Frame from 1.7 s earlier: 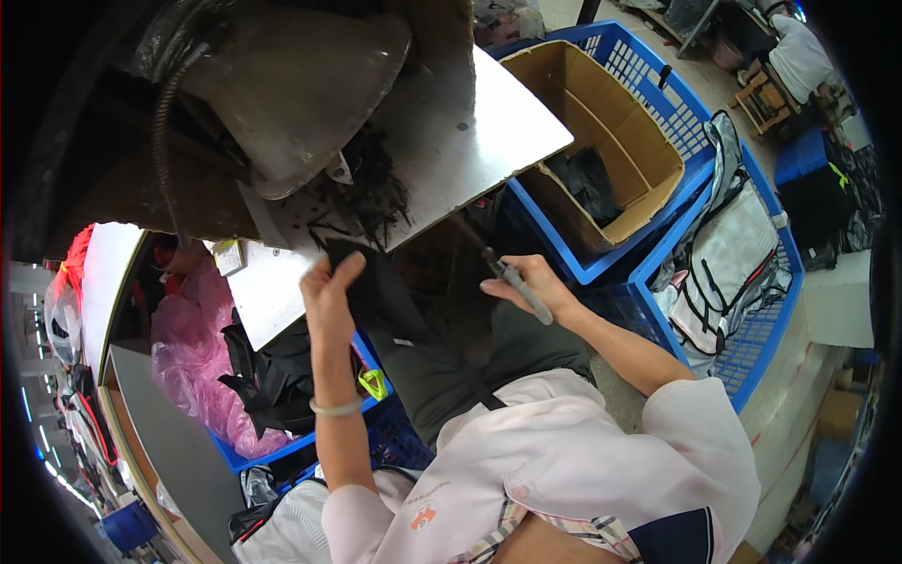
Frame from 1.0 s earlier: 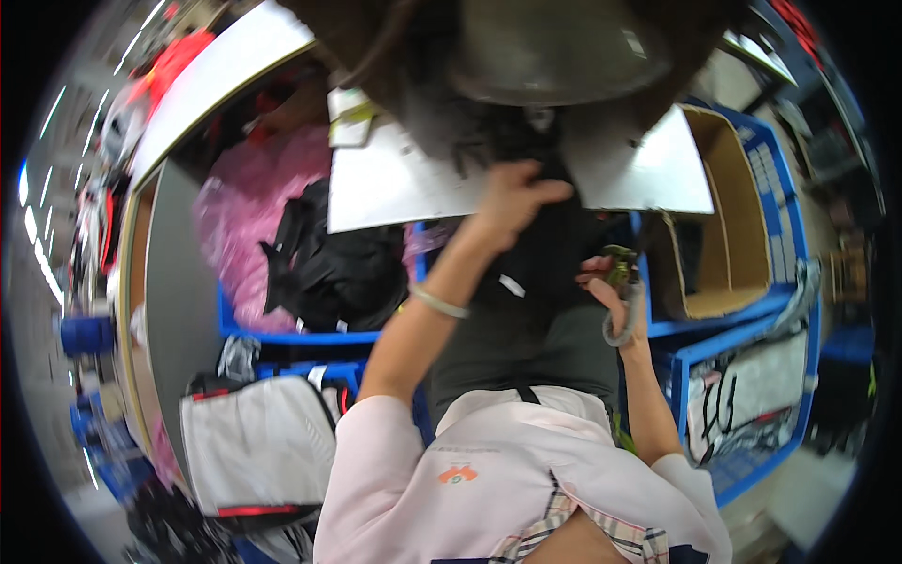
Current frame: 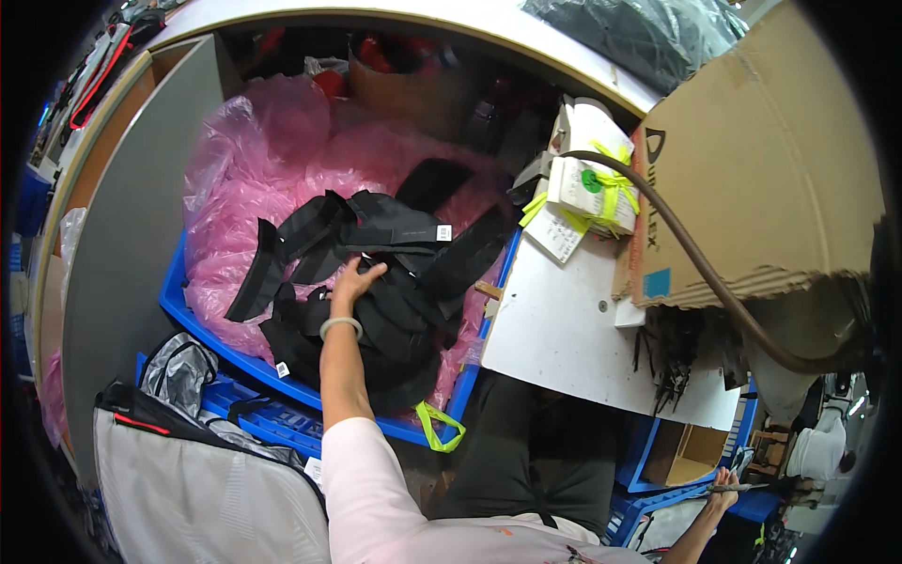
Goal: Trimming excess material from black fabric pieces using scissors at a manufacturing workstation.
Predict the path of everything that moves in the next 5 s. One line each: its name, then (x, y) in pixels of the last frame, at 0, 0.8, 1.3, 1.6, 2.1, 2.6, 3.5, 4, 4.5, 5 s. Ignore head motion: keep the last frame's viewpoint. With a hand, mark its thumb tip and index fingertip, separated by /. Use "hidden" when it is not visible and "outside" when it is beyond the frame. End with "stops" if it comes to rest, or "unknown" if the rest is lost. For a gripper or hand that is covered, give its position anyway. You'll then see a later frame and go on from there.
scissors with wrapped handles: (734, 488) (721, 500) (715, 502) (705, 490) (708, 501) (699, 481) (726, 484) (710, 482) (694, 482) (704, 517)
black fabric piece with white label: (403, 231) (406, 222) (404, 280) (418, 391) stops
bunch of curved black fabric pieces: (286, 247) (286, 247) (286, 247) (286, 247) (286, 247) (286, 247) (309, 237) (289, 225) (436, 324) hidden
curved black fabric piece: hidden hidden (427, 236) (427, 236) (419, 219) (413, 333) (413, 333) (413, 333) hidden hidden
left hand: (384, 270)/(354, 257) (390, 217)/(380, 238) (383, 252)/(364, 239) (436, 324)/(382, 305) (416, 249)/(394, 228) (370, 283)/(348, 267) (371, 231)/(349, 189) (307, 186)/(286, 171) (472, 334)/(452, 294) (478, 239)/(468, 227)
right hand: (738, 471)/(733, 470) (732, 483)/(724, 486) (722, 485)/(716, 486) (714, 473)/(708, 475) (718, 484)/(711, 486) (707, 465)/(703, 465) (739, 463)/(733, 467) (718, 465)/(714, 465) (706, 464)/(702, 464) (715, 501)/(710, 503)

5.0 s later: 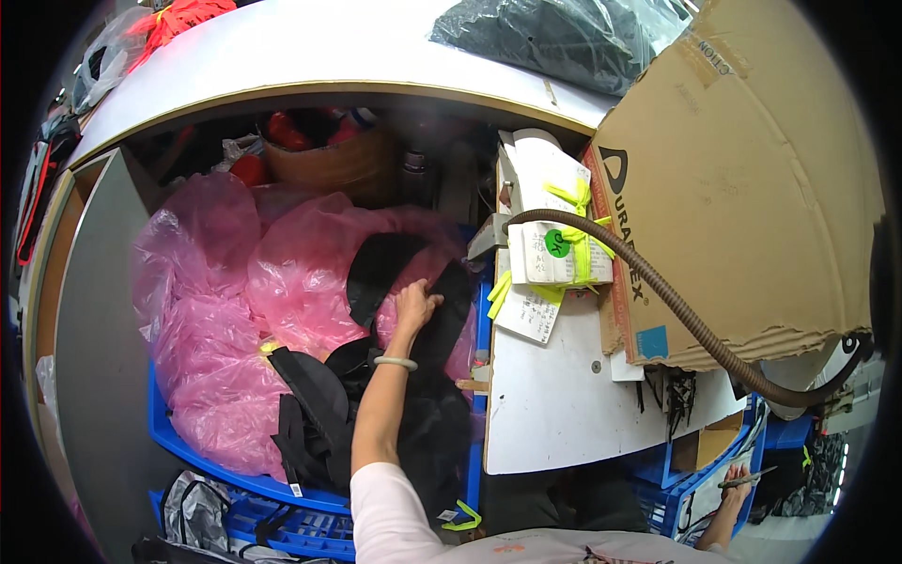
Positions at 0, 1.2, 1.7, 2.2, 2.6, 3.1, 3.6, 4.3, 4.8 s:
scissors with wrapped handles: (741, 481) (720, 447) (724, 453) (719, 447) (714, 459) (722, 461) (743, 493) (706, 493) (674, 499)
black fabric piece with white label: (429, 480) (429, 480) (429, 480) (429, 480) (429, 469) outside (714, 518) (685, 544) (699, 542)
left hand: (441, 300)/(428, 290) (369, 413)/(363, 425) (300, 473)/(300, 474) (400, 508)/(394, 515) (412, 486)/(406, 491) outside/(517, 558) (700, 522)/(724, 483) (682, 512)/(686, 499) (689, 508)/(686, 499)
right hand: (748, 464)/(744, 467) (722, 428)/(718, 431) (730, 434)/(725, 435) (724, 426)/(719, 428) (720, 440)/(716, 442) (725, 449)/(719, 443) (728, 507)/(738, 488) (698, 502)/(707, 490) (662, 520)/(674, 497)

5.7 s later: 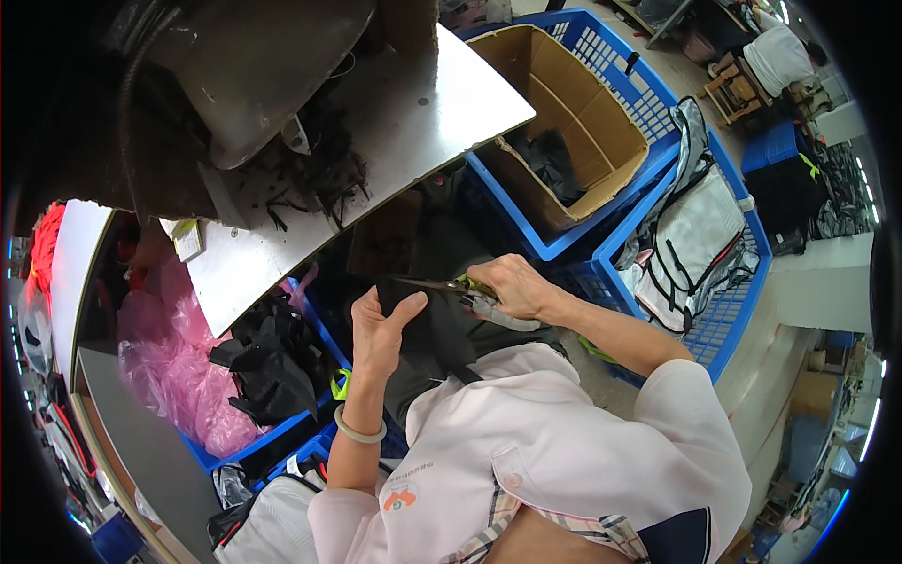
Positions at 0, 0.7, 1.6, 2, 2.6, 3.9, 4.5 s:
scissors with wrapped handles: (468, 289) (450, 257) (470, 232) (470, 240) (475, 272) (449, 278) (434, 271)
black fabric piece with white label: (430, 327) (383, 280) (328, 227) (425, 307) (435, 356) (418, 352) (401, 346)
left hand: (422, 299)/(422, 287) (387, 274)/(383, 263) (325, 189)/(318, 173) (463, 347)/(462, 333) (395, 281)/(394, 267) (397, 278)/(397, 268) (400, 273)/(402, 264)
right hand: (479, 299)/(483, 287) (442, 281)/(465, 273) (456, 257)/(483, 259) (439, 283)/(447, 264) (455, 295)/(472, 285) (443, 310)/(471, 286) (426, 297)/(455, 278)

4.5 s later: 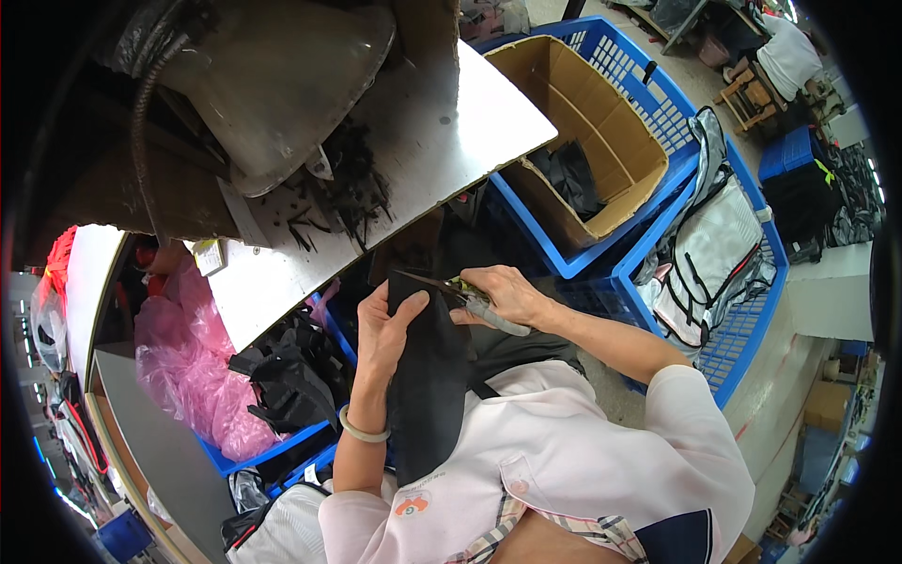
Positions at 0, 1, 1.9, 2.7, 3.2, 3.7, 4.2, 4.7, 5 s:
scissors with wrapped handles: (458, 292) (438, 257) (435, 271) (462, 235) (475, 248) (644, 192) (622, 214) (463, 293) (464, 305)
black fabric piece with white label: (427, 374) (374, 340) (379, 346) (333, 300) (347, 305) (610, 158) hidden hidden hidden
black fabric piece with white label: hidden hidden hidden hidden hidden (300, 391) (302, 359) (298, 376) (416, 360)
left hand: (425, 295)/(426, 286) (385, 255)/(387, 252) (388, 267)/(390, 266) (303, 208)/(301, 197) (348, 205)/(342, 199) (365, 345)/(356, 343) (311, 356)/(295, 373) (350, 358)/(323, 345) (409, 311)/(400, 299)
right hand: (450, 317)/(478, 298) (427, 295)/(462, 262) (426, 308)/(465, 286) (444, 254)/(474, 273) (462, 270)/(479, 276) (626, 170)/(624, 161) (605, 189)/(600, 196) (435, 292)/(430, 299) (456, 362)/(466, 330)

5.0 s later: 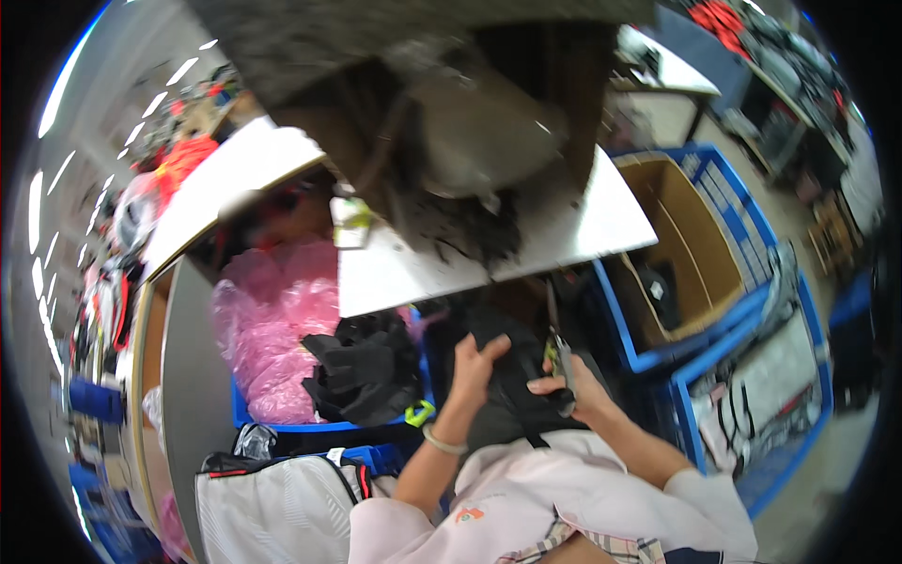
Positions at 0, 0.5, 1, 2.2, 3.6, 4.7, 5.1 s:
scissors with wrapped handles: (557, 348) (586, 359) (575, 356) (560, 347) (580, 331) (563, 360) (551, 354)
black fabric piece with white label: (510, 369) (546, 400) (542, 403) (528, 382) (537, 378) (535, 356) (530, 355)
left hand: (508, 342)/(505, 332) (535, 334)/(537, 324) (535, 343)/(535, 333) (535, 337)/(536, 336) (540, 395)/(554, 350) (524, 338)/(523, 329) (523, 340)/(523, 333)
right hand: (535, 390)/(550, 371) (572, 379)/(592, 360) (563, 381)/(590, 362) (551, 370)/(577, 365) (555, 363)/(564, 352) (558, 377)/(576, 369) (553, 372)/(564, 362)

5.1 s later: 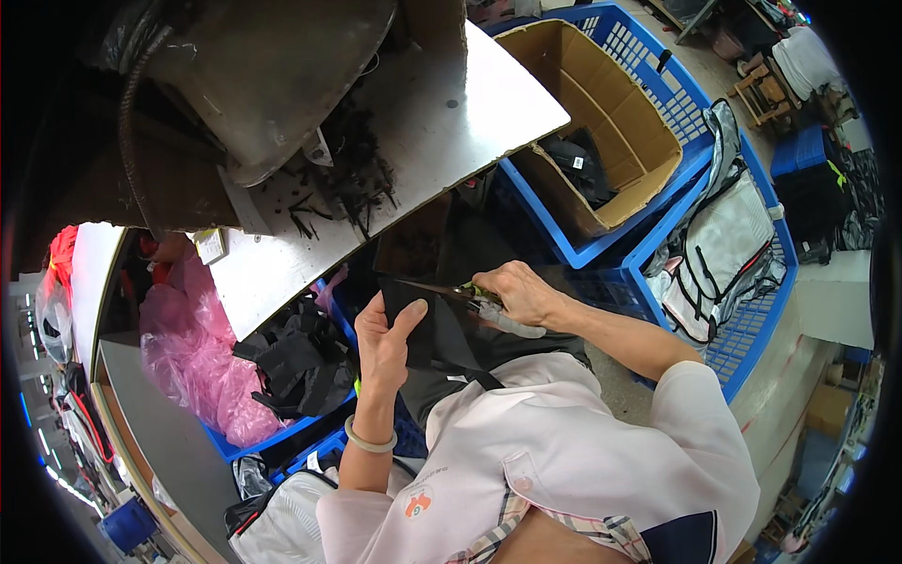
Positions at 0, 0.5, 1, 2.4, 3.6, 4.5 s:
scissors with wrapped handles: (468, 295) (475, 255) (505, 236) (603, 206) (501, 281) (484, 286)
black fabric piece with white label: (434, 331) (407, 301) (329, 236) hidden (586, 179) (586, 179)
black fabric piece with white label: hidden hidden hidden (281, 346) (454, 366) (457, 380)
left hand: (423, 306)/(421, 295) (393, 277)/(392, 262) (302, 183)/(292, 159) (276, 350)/(273, 352) (421, 287)/(420, 272) (428, 295)/(426, 283)
right hand: (476, 316)/(487, 297) (470, 279)/(490, 272) (489, 257)/(511, 257) (597, 191)/(573, 204) (495, 316)/(510, 276) (486, 319)/(502, 279)

